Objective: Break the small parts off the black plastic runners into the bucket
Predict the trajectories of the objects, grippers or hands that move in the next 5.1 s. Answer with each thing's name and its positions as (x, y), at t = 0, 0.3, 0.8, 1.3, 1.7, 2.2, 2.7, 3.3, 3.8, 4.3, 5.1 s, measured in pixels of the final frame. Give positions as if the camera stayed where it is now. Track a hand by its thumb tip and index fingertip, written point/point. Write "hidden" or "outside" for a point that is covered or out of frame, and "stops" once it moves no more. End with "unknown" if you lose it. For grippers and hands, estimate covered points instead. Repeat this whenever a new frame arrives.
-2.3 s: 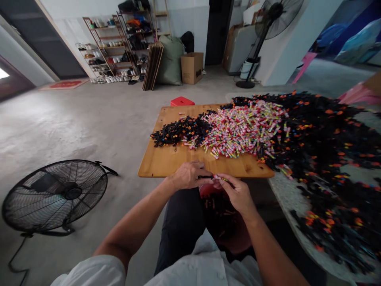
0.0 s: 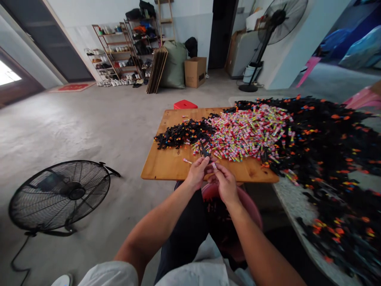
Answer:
black plastic toy gun piece: hidden hidden hidden hidden (177, 144) (181, 160) (186, 150) (197, 157) (201, 157) (201, 158) (200, 160)
small pink and yellow tube: hidden hidden hidden hidden hidden (212, 161) (203, 167) (204, 170) (208, 172) (207, 174) (209, 170)
left hand: (211, 157)/(211, 160) (212, 158)/(212, 161) (212, 160)/(214, 165) (175, 148)/(176, 147) (182, 148)/(179, 147) (181, 166)/(180, 162) (187, 157)/(187, 162) (203, 161)/(206, 164) (203, 161)/(209, 164) (203, 162)/(209, 161) (209, 167)/(212, 170)
right hand: (214, 169)/(211, 164) (216, 168)/(213, 163) (214, 173)/(211, 166) (239, 200)/(235, 199) (208, 154)/(209, 154) (211, 162)/(214, 159) (201, 167)/(201, 170) (205, 173)/(204, 175) (208, 174)/(207, 176) (206, 177)/(206, 175) (211, 175)/(209, 176)

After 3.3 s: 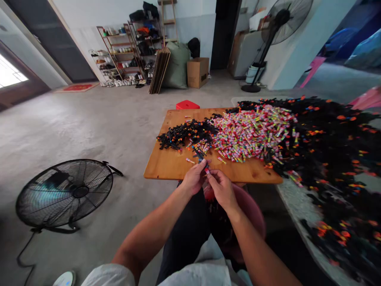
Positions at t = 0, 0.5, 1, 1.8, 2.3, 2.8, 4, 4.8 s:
black plastic toy gun piece: (200, 156) (204, 157) (203, 158) (203, 160) (206, 163) hidden hidden hidden
small pink and yellow tube: (207, 170) (211, 173) (210, 174) (212, 170) (219, 172) hidden hidden hidden
left hand: (206, 161)/(209, 164) (206, 161)/(211, 164) (206, 162)/(212, 161) (213, 167)/(215, 170) (216, 172)/(218, 175) (177, 151)/(179, 146) (206, 156)/(200, 156) (211, 161)/(210, 162)
right hand: (208, 173)/(207, 175) (211, 174)/(210, 176) (209, 177)/(209, 175) (214, 175)/(212, 176) (221, 174)/(221, 176) (233, 177)/(232, 181) (219, 170)/(221, 169) (218, 170)/(214, 165)

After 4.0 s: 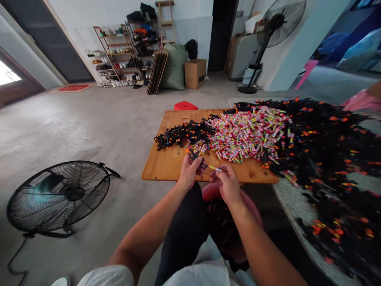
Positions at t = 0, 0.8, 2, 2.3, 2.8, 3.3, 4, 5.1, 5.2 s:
black plastic toy gun piece: (197, 160) (202, 161) (203, 163) (203, 165) (201, 165) hidden hidden hidden hidden
small pink and yellow tube: (215, 168) (217, 171) (215, 177) (215, 178) (212, 178) (239, 209) hidden hidden hidden
left hand: (203, 157)/(198, 157) (209, 162)/(208, 163) (213, 165)/(210, 169) (212, 166)/(209, 170) (209, 166)/(208, 170) (198, 168)/(197, 174) unknown

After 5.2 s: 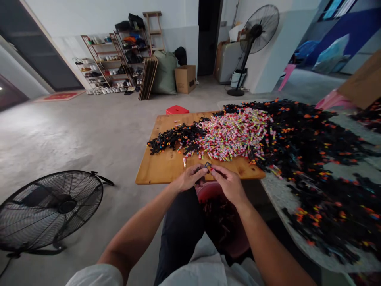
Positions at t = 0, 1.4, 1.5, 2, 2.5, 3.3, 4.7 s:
black plastic toy gun piece: (202, 168) (204, 176) (204, 177) (206, 178) hidden hidden hidden
small pink and yellow tube: (214, 170) (219, 176) (219, 177) (219, 175) hidden hidden hidden
black plastic toy gun piece: hidden hidden hidden hidden hidden (181, 153) (190, 158)
small pink and yellow tube: hidden hidden hidden hidden hidden (198, 155) (198, 169)
left hand: (207, 170)/(209, 172) (208, 178)/(213, 180) (209, 179)/(213, 181) (212, 182)/(212, 189) (191, 150)/(191, 150) (183, 146)/(182, 149) (188, 151)/(191, 154)
right hand: (212, 171)/(209, 167) (213, 176)/(211, 176) (213, 177)/(211, 177) (213, 177)/(212, 178) (216, 180)/(218, 186) (199, 158)/(199, 157) (199, 172)/(200, 170)

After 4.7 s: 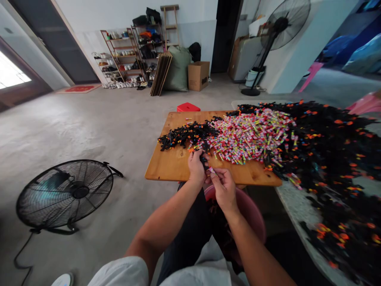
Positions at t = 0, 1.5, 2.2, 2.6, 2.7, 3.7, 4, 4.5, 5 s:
black plastic toy gun piece: (203, 158) (209, 160) (212, 161) (214, 163) (214, 164) (213, 168) (213, 168) stops
small pink and yellow tube: (211, 170) (219, 174) (222, 175) (222, 174) (222, 176) (232, 177) (229, 178) (234, 177) (232, 179)
left hand: (201, 150)/(203, 154) (208, 151)/(210, 154) (209, 151)/(212, 156) (211, 152)/(213, 156) (211, 152)/(213, 156) (224, 177)/(220, 172) (225, 176)/(222, 173) (228, 179)/(227, 178) (230, 179)/(229, 182)
right hand: (212, 173)/(213, 172) (221, 177)/(220, 176) (224, 180)/(224, 177) (225, 179)/(225, 176) (225, 179)/(225, 177) (232, 182)/(230, 175) (230, 183)/(226, 175) (233, 179)/(231, 174) (234, 183)/(230, 177)

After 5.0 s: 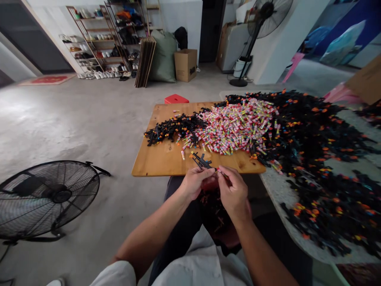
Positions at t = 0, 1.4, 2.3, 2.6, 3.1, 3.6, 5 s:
black plastic toy gun piece: (202, 162) (211, 187) hidden hidden hidden hidden hidden
small pink and yellow tube: (219, 170) (225, 192) hidden hidden hidden hidden hidden
black plastic toy gun piece: hidden hidden (187, 135) (197, 153) (209, 161) (210, 163) hidden
small pink and yellow tube: hidden hidden (207, 150) (211, 152) (222, 159) (224, 164) hidden
left hand: (217, 170)/(216, 173) (214, 196)/(207, 199) (194, 138)/(193, 136) (196, 159)/(204, 149) (215, 161)/(214, 168) (216, 166)/(220, 167) (208, 168)/(208, 173)
right hand: (220, 174)/(217, 169) (225, 193)/(225, 196) (204, 151)/(203, 149) (212, 153)/(211, 153) (224, 159)/(222, 159) (226, 159)/(227, 163) (220, 176)/(222, 183)

